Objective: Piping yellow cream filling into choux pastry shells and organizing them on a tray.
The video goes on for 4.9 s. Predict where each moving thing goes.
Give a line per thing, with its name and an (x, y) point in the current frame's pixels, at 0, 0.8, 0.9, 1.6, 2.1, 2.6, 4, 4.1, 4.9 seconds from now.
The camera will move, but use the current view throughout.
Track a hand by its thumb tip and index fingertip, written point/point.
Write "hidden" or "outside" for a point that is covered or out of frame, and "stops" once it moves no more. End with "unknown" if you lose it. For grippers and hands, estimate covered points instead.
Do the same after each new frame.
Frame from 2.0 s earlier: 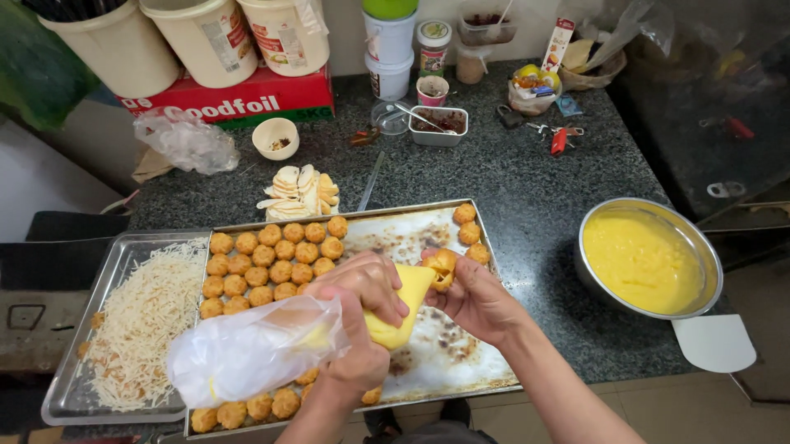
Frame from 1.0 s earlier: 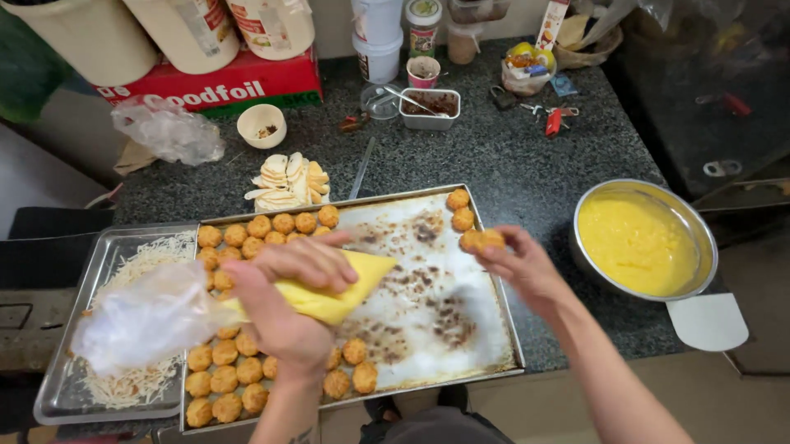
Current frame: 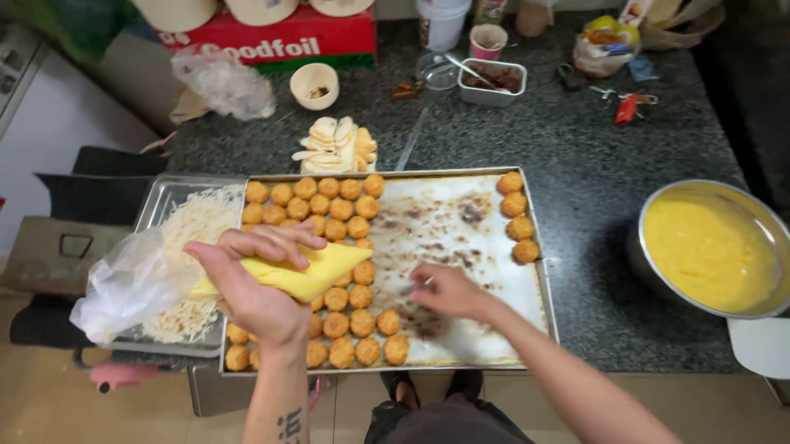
piping bag of yellow cream: (241, 275) (213, 263) (228, 253) (298, 278) (319, 293) (314, 302) (257, 271) (251, 277) (171, 438)
golden choux pastry: (388, 322) (422, 226) (432, 216) (463, 239) (458, 240) (458, 241) (534, 273) (534, 277) (549, 299)
golden choux pastry: (396, 349) (396, 349) (396, 349) (396, 349) (396, 349) (396, 349) (396, 349) (396, 349) (399, 320)
left hand: (189, 254)/(276, 261) (140, 247)/(228, 253) (155, 233)/(244, 243) (281, 258)/(368, 272) (366, 252)/(404, 292) (359, 266)/(395, 302) (244, 236)/(307, 256) (229, 244)/(293, 261) outside/(197, 395)
right hand: (414, 301)/(412, 279) (443, 222)/(431, 197) (458, 209)/(439, 191) (475, 242)/(446, 229) (476, 243)/(443, 232) (476, 244)/(441, 228) (533, 285)/(548, 266) (530, 284)/(551, 264) (396, 330)/(400, 304)

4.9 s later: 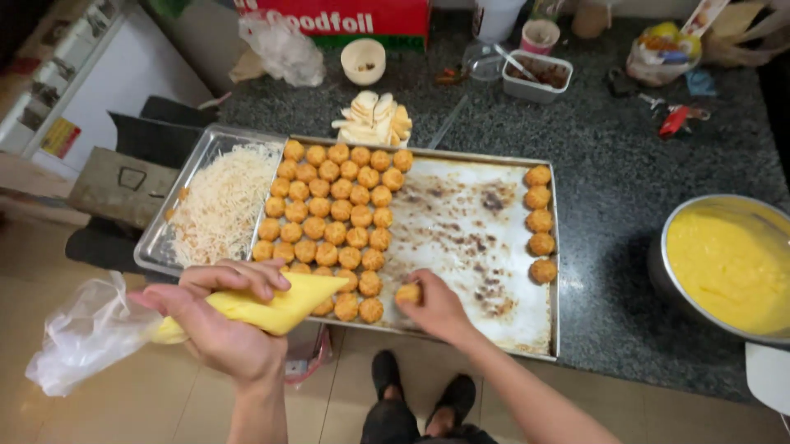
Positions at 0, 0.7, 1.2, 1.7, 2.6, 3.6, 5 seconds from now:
piping bag of yellow cream: (210, 308) (332, 241) (339, 264) (339, 286) (329, 290) (275, 252) (235, 242)
golden choux pastry: (409, 294) (515, 260) (503, 262) (486, 264) (487, 270) (541, 302) (541, 310)
golden choux pastry: (370, 310) (370, 310) (370, 310) (370, 310) (370, 310) (370, 310) (441, 249)
left hand: (146, 306)/(233, 285) (271, 201)/(353, 236) (324, 248)/(404, 282) (381, 261)/(420, 307) (347, 268)/(411, 298) (257, 219)/(317, 245) (170, 223)/(246, 225)
right hand: (405, 305)/(413, 283) (528, 267)/(502, 224) (514, 277)/(487, 246) (506, 275)/(477, 247) (503, 282)/(480, 246) (532, 308)/(559, 287) (460, 253)/(448, 230)

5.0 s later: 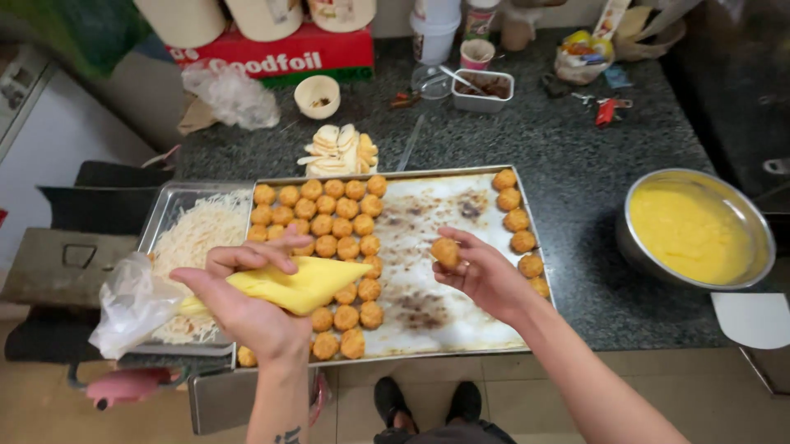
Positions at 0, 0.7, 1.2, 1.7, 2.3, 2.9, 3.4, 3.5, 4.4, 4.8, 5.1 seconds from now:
piping bag of yellow cream: (247, 287) (318, 304) (348, 329) (359, 340) (334, 335) (316, 278) (203, 305) (78, 315) (188, 264) (182, 298) (189, 330)
golden choux pastry: (446, 252) (475, 261) (473, 269) (471, 269) (470, 263) (558, 322) (541, 322) stops
golden choux pastry: (370, 314) (370, 314) (370, 314) (370, 314) (370, 314) (370, 314) (370, 314) (370, 314) (400, 265) (392, 269) (412, 283)
left hand: (173, 282)/(255, 267) (276, 293)/(371, 300) (373, 301)/(426, 325) (400, 302)/(434, 332) (350, 310)/(415, 315) (298, 253)/(351, 267) (87, 302)/(159, 300) outside/(36, 314) (127, 224)/(189, 255) (103, 263)/(198, 294) (120, 295)/(224, 335)
right hand: (459, 253)/(441, 233) (486, 266)/(454, 251) (488, 270)/(451, 259) (490, 269)/(450, 260) (488, 268)/(457, 248) (551, 330)/(565, 313) (452, 313)/(456, 287) (411, 321)/(413, 294) (398, 272)/(408, 244) (422, 265)/(404, 234) (441, 286)/(414, 259)

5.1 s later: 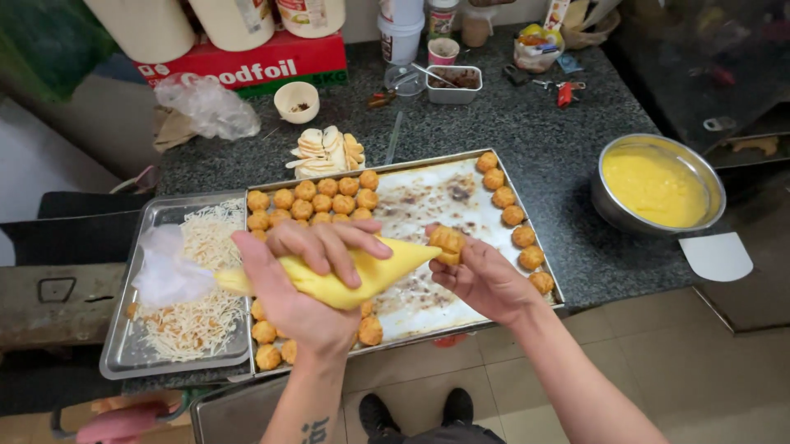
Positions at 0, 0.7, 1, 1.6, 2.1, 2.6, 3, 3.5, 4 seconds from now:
piping bag of yellow cream: (290, 274) (341, 302) (344, 297) (340, 300) (302, 281) (290, 292) (234, 296) (182, 299) (314, 227)
golden choux pastry: (446, 244) (453, 252) (452, 253) (456, 252) (574, 267) (525, 303) stops
golden choux pastry: (382, 283) (382, 283) (382, 283) (382, 283) (382, 283) (382, 283) (382, 283) (389, 274) (460, 210)
left hand: (229, 244)/(319, 277) (401, 259)/(428, 300) (367, 261)/(425, 299) (335, 267)/(419, 299) (277, 249)/(346, 271) (262, 262)/(331, 279) (168, 292)/(249, 270) (113, 292)/(203, 277) (248, 217)/(329, 212)
right hand: (469, 247)/(437, 230) (472, 258)/(439, 243) (476, 252)/(445, 242) (481, 251)/(449, 238) (552, 271)/(576, 255) (516, 312)/(530, 291) (421, 292)/(431, 264) (383, 288)/(392, 264) (475, 209)/(450, 192)

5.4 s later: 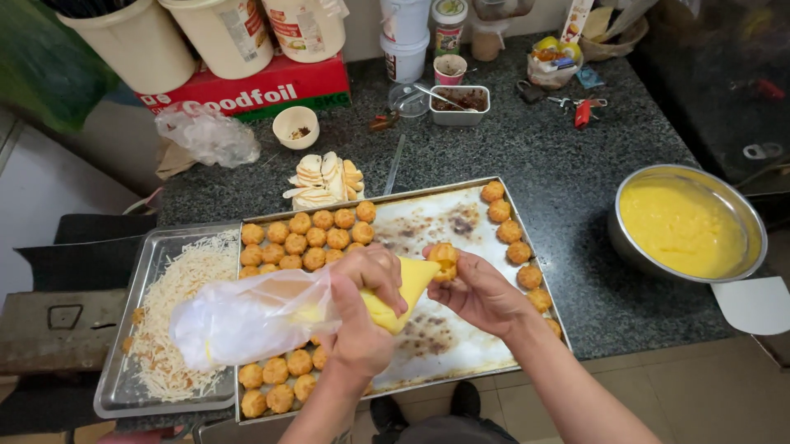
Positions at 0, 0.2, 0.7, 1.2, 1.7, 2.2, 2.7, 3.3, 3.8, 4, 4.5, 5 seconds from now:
piping bag of yellow cream: (315, 308) (305, 308) (274, 289) (279, 300) (193, 335) (33, 326) (231, 284) (274, 300) (281, 304) (273, 305) (259, 289) (232, 298)
golden choux pastry: (442, 261) (438, 262) (508, 272) (511, 324) stops
golden choux pastry: (362, 302) (362, 302) (362, 302) (362, 302) (362, 302) (381, 263) (404, 253) (409, 262) (412, 263) (417, 263) (510, 283) (506, 289)
left hand: (339, 280)/(391, 301) (323, 280)/(382, 303) (249, 262)/(323, 272) (256, 270)/(326, 287) (120, 331)/(204, 311) outside/(3, 322) (190, 254)/(270, 282) (295, 272)/(355, 299) (302, 274)/(361, 304) (285, 272)/(353, 293) (240, 259)/(305, 277) (198, 273)/(269, 278)
right hand: (459, 261)/(428, 254) (458, 262)/(427, 254) (512, 285)/(510, 259) (514, 336)/(509, 311) (380, 317)/(382, 286) (388, 276)/(386, 253) (424, 253)/(398, 239) (430, 261)/(401, 255) (432, 261)/(402, 255) (440, 263)/(410, 249) (509, 295)/(509, 270) (474, 297)/(477, 270)

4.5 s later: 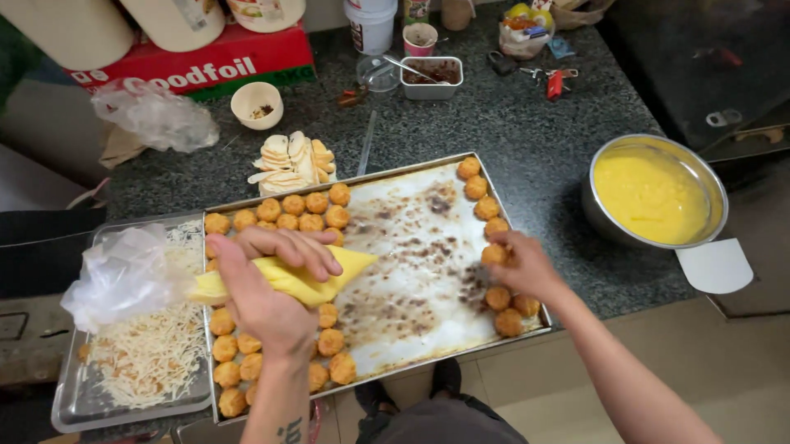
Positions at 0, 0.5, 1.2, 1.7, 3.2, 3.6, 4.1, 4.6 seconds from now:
piping bag of yellow cream: (235, 279) (204, 291) (127, 315) (202, 278) (266, 327) (272, 326) (241, 308) (255, 293)
golden choux pastry: (494, 255) (493, 263) (492, 274) stops
golden choux pastry: (345, 263) (345, 263) (351, 244) (401, 235) (413, 259) (416, 258) (451, 232) (489, 251)
left hand: (208, 246)/(285, 263) (160, 265)/(244, 266) (62, 299)/(160, 294) (137, 254)/(236, 266) (316, 285)/(366, 312) (318, 285)/(362, 311) (243, 276)/(326, 280) (248, 257)/(316, 271)
right hand: (492, 268)/(492, 243) (458, 272)/(459, 245) (349, 256)/(356, 232) (421, 244)/(398, 216) (432, 263)/(400, 246) (434, 262)/(401, 245) (460, 246)/(442, 217) (489, 261)/(492, 241)

